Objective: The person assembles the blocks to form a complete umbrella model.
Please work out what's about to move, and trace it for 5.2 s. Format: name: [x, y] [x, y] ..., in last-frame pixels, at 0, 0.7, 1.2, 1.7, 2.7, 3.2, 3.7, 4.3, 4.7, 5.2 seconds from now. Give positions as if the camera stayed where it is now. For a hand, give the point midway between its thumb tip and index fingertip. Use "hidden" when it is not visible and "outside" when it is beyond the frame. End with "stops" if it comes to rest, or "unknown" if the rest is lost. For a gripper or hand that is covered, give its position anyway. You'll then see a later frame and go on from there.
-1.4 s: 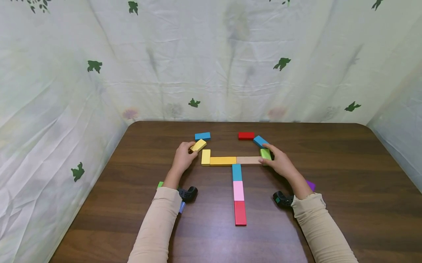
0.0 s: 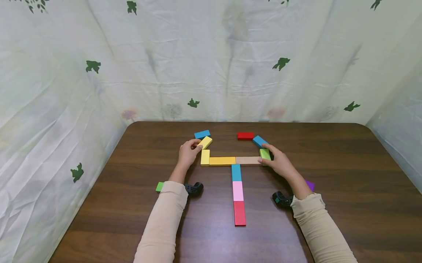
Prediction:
yellow rectangular block: [205, 143] [208, 142] [209, 142] [210, 142] [212, 143] stops
left hand: [195, 143] [198, 142] [200, 143] [200, 143] [201, 143] [202, 142] [203, 142] [202, 141] [196, 136] [192, 135]

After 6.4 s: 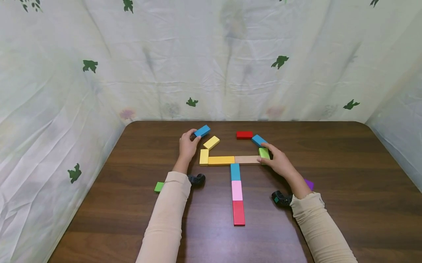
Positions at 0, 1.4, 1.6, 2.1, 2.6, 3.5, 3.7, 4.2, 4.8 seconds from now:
blue rectangular block: [202, 131] [226, 132] [227, 133] stops
left hand: [193, 132] [215, 132] [216, 133] [217, 134] [216, 135] stops

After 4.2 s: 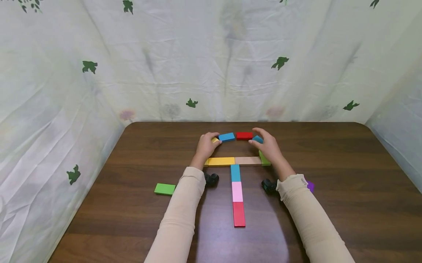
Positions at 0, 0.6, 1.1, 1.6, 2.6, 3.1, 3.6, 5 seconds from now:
left hand: [215, 137] [215, 138] [215, 138] [215, 137] [215, 137] [208, 129] [208, 122] [167, 165]
right hand: [245, 135] [243, 134] [244, 134] [243, 135] [242, 135] [246, 127] [247, 123] [294, 155]

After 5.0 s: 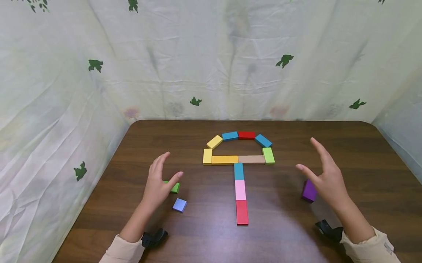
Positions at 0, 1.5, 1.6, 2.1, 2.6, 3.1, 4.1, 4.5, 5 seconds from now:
green rectangular block: [174, 187] [168, 186] [168, 186] [167, 183] [167, 181] [172, 182] [193, 200] [202, 209] [209, 219]
purple rectangular block: [310, 191] [310, 190] [310, 190] [310, 190] [311, 188] [304, 189] [271, 216] [261, 228] [254, 238]
left hand: [170, 163] [164, 186] [164, 186] [161, 182] [162, 181] [167, 183] [189, 201] [198, 210] [205, 219]
right hand: [298, 153] [304, 188] [305, 189] [304, 190] [305, 189] [298, 192] [265, 218] [254, 229] [247, 239]

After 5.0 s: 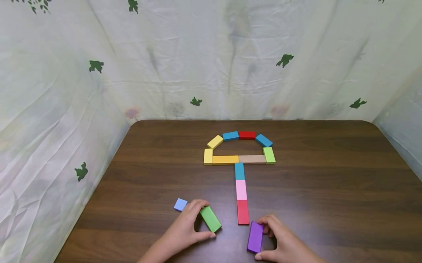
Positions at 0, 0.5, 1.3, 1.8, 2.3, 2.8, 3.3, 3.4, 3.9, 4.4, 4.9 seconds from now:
green rectangular block: [210, 219] [212, 222] [212, 222] [212, 222] [212, 222] [212, 223] [212, 222] [213, 222] [214, 223] [218, 226] [218, 227]
purple rectangular block: [255, 237] [252, 240] [248, 241] [244, 240] [241, 240] stops
right hand: [249, 239] [245, 241] [245, 237] [242, 236] [240, 236] [237, 237] [235, 233] stops

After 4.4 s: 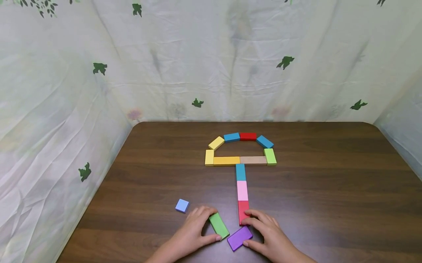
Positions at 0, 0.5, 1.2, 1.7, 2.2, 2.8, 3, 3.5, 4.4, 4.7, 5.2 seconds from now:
small light blue square block: [182, 205] [182, 205] [182, 205] [182, 205] [182, 205] [182, 206] [182, 206] [188, 201] [199, 204] [203, 203] [209, 203]

